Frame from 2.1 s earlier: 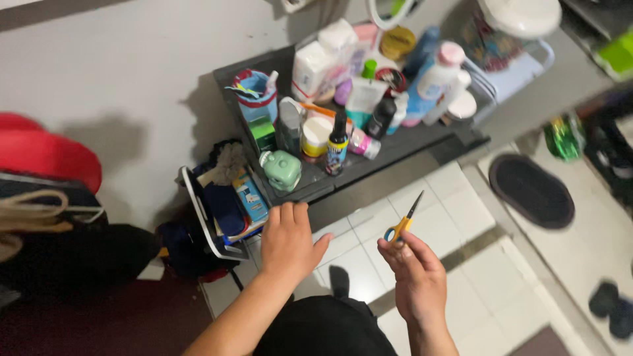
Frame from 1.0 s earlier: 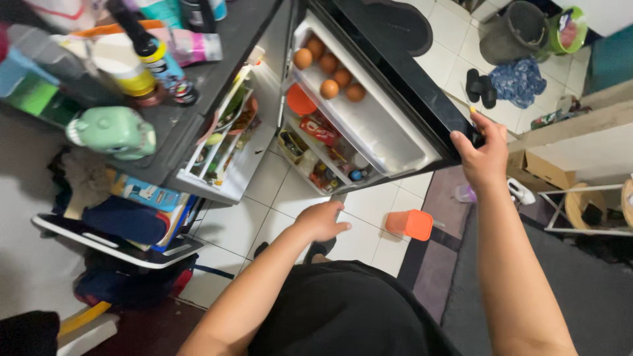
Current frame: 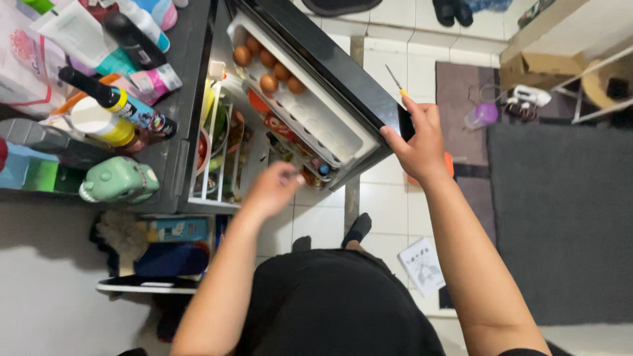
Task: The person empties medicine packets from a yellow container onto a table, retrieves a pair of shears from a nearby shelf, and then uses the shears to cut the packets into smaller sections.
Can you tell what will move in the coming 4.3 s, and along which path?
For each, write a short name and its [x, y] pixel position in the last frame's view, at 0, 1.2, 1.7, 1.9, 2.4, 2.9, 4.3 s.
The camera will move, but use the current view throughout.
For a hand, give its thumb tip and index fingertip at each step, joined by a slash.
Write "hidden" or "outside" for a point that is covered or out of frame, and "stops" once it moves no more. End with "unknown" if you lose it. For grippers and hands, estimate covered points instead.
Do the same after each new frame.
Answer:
yellow-handled scissors: [402, 92] [426, 217] [489, 230] [539, 239] outside [619, 186] outside
black mini fridge door: [316, 94] [188, 132] hidden hidden hidden hidden hidden
left hand: [303, 182]/[292, 171] [311, 203]/[294, 177] [486, 231]/[485, 232] [547, 244]/[551, 242] outside [608, 179]/[600, 169] outside
right hand: [384, 133]/[402, 100] [431, 228]/[423, 217] [506, 254]/[500, 235] [552, 266]/[548, 252] [631, 233]/[624, 216] [614, 189]/[614, 183] outside

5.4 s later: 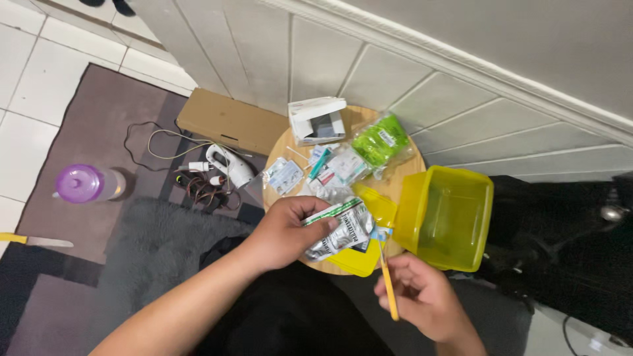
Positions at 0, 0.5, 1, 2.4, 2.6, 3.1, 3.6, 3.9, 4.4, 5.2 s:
yellow-handled scissors: [387, 277] [345, 303] [344, 301] [337, 286] [336, 275] [333, 268] [379, 255] [374, 240] [368, 216] [365, 223]
silver medicine strip with green stripe: [341, 226] [293, 211] [320, 255] [325, 256] [326, 250] [319, 251] [303, 233] [300, 235] [300, 229] [299, 227]
left hand: [334, 223]/[336, 222] [305, 224]/[305, 230] [321, 248]/[312, 254] [321, 256]/[317, 258] [320, 250]/[315, 252] [319, 250]/[315, 252] [293, 230]/[292, 221] [294, 229]/[279, 228] [306, 251]/[302, 238] [309, 247]/[306, 237]
right hand: [384, 296]/[382, 266] [341, 329]/[339, 301] [343, 323]/[336, 298] [337, 295]/[331, 283] [338, 284]/[330, 274] [335, 277]/[328, 266] [365, 267]/[378, 254] [362, 248]/[379, 240] [355, 234]/[361, 231] [329, 256]/[332, 246]

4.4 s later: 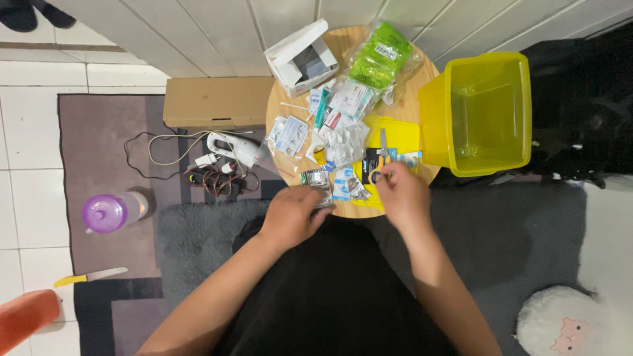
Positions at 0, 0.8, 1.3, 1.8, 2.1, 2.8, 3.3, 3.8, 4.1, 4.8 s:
yellow-handled scissors: [383, 161] [382, 167] [384, 163] [387, 164] [376, 207] [367, 238] [365, 239] [366, 238] [366, 240] [363, 244]
blue and white medicine strip: [342, 185] [342, 185] [325, 193] [321, 190] [331, 187] [344, 185] [341, 184] [343, 190] [345, 195] [344, 205]
left hand: [328, 211]/[320, 199] [330, 206]/[325, 197] [326, 195]/[329, 206] [326, 207]/[326, 206] [337, 202]/[337, 210] [350, 201]/[353, 212] [349, 203]/[349, 215] [351, 210]/[349, 223] [352, 218]/[350, 229] [345, 198]/[341, 213]
right hand: [374, 183]/[379, 178] [352, 209]/[353, 199] [377, 186]/[383, 172] [382, 180]/[394, 167] [377, 224]/[377, 204] [370, 257]/[353, 228] [363, 257]/[353, 235] [364, 255]/[355, 235] [363, 255]/[355, 236] [360, 257]/[351, 239]

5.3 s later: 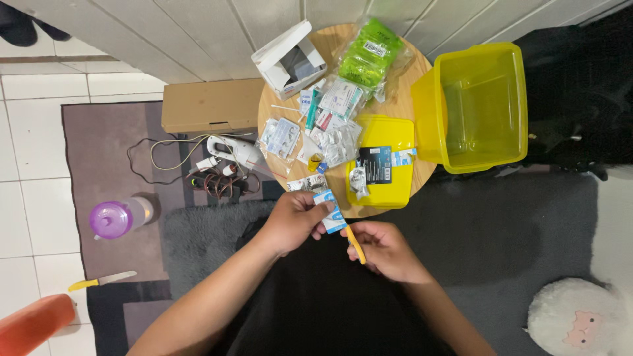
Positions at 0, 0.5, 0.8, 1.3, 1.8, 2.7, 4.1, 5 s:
yellow-handled scissors: [352, 237] [349, 220] [350, 216] [355, 208] [391, 176] [372, 172] stops
blue and white medicine strip: [329, 212] [330, 200] [332, 197] [334, 196] [311, 183] [315, 197] hidden hidden
clear zip bag of pills: [280, 137] [280, 137] [280, 137] [280, 137] [280, 137] [280, 137] [299, 180] [331, 190]
white paper label: [284, 137] [284, 137] [284, 137] [284, 137] [284, 137] [284, 137] hidden [323, 194]
left hand: [333, 205]/[331, 216] [332, 196]/[334, 205] [334, 193]/[334, 203] [334, 192]/[336, 201] [308, 192]/[300, 175] [314, 192]/[304, 203] [286, 186]/[280, 186] [318, 203]/[321, 191]
right hand: [351, 247]/[342, 234] [353, 231]/[343, 220] [352, 228]/[343, 217] [354, 226]/[349, 216] [384, 193]/[400, 174] [331, 220]/[334, 201] [313, 228]/[323, 183] [381, 197]/[384, 180]

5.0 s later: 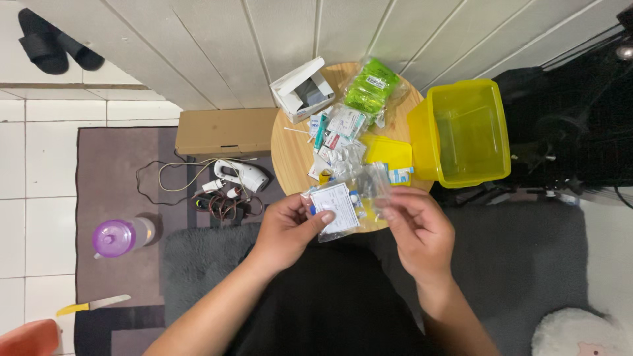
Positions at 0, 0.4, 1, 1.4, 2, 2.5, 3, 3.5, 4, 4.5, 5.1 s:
clear zip bag of pills: [341, 206] [344, 210] [343, 212] [344, 215] [340, 221] [345, 222] [336, 220] [333, 207] [332, 213] [344, 217] [270, 167]
white paper label: [334, 209] [338, 211] [338, 213] [341, 216] [343, 220] [356, 215] [364, 215] [394, 197] [374, 186] stops
silver blister pack with green print: hidden hidden hidden hidden hidden hidden hidden [334, 205] [335, 213] [351, 216] [394, 212]
left hand: [329, 218]/[332, 207] [330, 219]/[320, 225] [330, 218]/[334, 205] [337, 224]/[336, 206] [335, 226]/[334, 221] [336, 225]/[336, 219] [334, 223]/[334, 215] [325, 212]/[326, 204] [323, 218]/[325, 213] [334, 223]/[335, 215] [270, 169]/[271, 166]
right hand: [387, 212]/[390, 196] [390, 209]/[389, 201] [377, 210]/[375, 204] [370, 214]/[373, 208] [370, 224]/[365, 216] [377, 212]/[374, 208] [382, 214]/[378, 201] [414, 200]/[420, 174] [386, 201]/[386, 188] [374, 218]/[373, 210] [406, 226]/[414, 211]

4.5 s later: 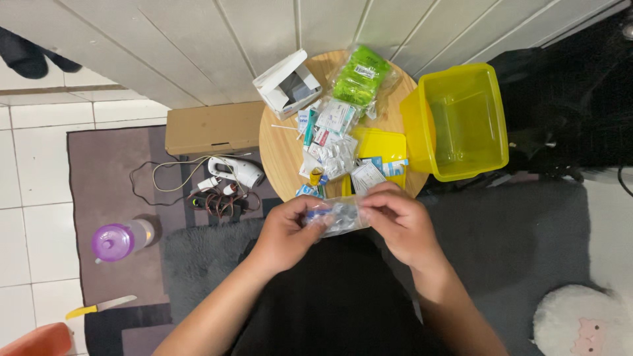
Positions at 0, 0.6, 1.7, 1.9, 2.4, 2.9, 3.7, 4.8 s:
yellow-handled scissors: [373, 185] [373, 185] hidden hidden hidden hidden [397, 189] [407, 207]
clear zip bag of pills: [336, 216] [259, 169] [276, 165] stops
silver blister pack with green print: [343, 215] [385, 209] [373, 207] [382, 215] [380, 220] [318, 199] [327, 203] [329, 203]
small silver blister fragment: hidden hidden hidden hidden hidden [389, 195] [374, 199] [374, 199]
left hand: [327, 222]/[328, 214] [260, 171]/[261, 167] [365, 220]/[358, 226] [374, 232]/[373, 235] [380, 240]/[380, 241] [312, 202]/[309, 198] [320, 212]/[318, 196] [322, 209]/[322, 198]
right hand: [367, 214]/[365, 206] [398, 222]/[406, 207] [408, 209]/[405, 186] [404, 208]/[405, 187] [397, 211]/[399, 194] [390, 203]/[393, 189] [382, 198]/[396, 175] [398, 207]/[404, 204]

